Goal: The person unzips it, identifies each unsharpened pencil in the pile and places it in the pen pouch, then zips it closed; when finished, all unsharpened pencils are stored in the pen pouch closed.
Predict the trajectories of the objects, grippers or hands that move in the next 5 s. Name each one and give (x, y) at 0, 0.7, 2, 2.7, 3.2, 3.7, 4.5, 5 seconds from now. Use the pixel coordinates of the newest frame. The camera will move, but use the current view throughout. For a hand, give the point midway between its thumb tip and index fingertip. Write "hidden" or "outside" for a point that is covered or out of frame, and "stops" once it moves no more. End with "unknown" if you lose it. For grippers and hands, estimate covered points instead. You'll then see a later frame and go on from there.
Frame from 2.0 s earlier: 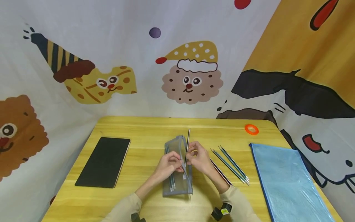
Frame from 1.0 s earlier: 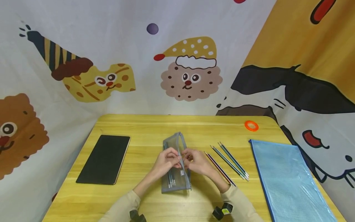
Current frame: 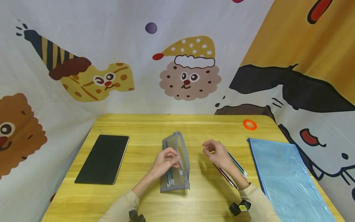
blue unsharpened pencil: (224, 173) (224, 172) (227, 171) (223, 163) (213, 153) (201, 148) (186, 158) hidden
right hand: (204, 149) (217, 158) (224, 166) (221, 156) (214, 147) (202, 143) (186, 156) (185, 157)

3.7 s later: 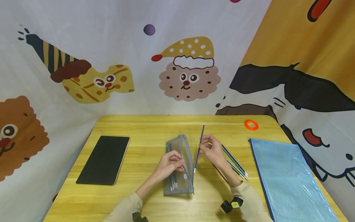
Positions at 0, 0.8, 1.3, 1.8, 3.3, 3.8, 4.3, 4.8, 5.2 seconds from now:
gray mesh zipper pen pouch: (179, 166) (178, 168) (177, 167) (177, 164) (171, 160) (171, 159) (170, 157) (178, 158) (179, 161)
blue unsharpened pencil: (199, 149) (184, 159) hidden hidden hidden hidden hidden hidden hidden
left hand: (184, 162) (184, 162) (183, 162) (182, 158) (186, 185) (185, 181) (182, 178) (181, 184) (173, 188)
right hand: (202, 144) (186, 156) (185, 158) (192, 168) (188, 182) (186, 177) (185, 172) (194, 161) (199, 153)

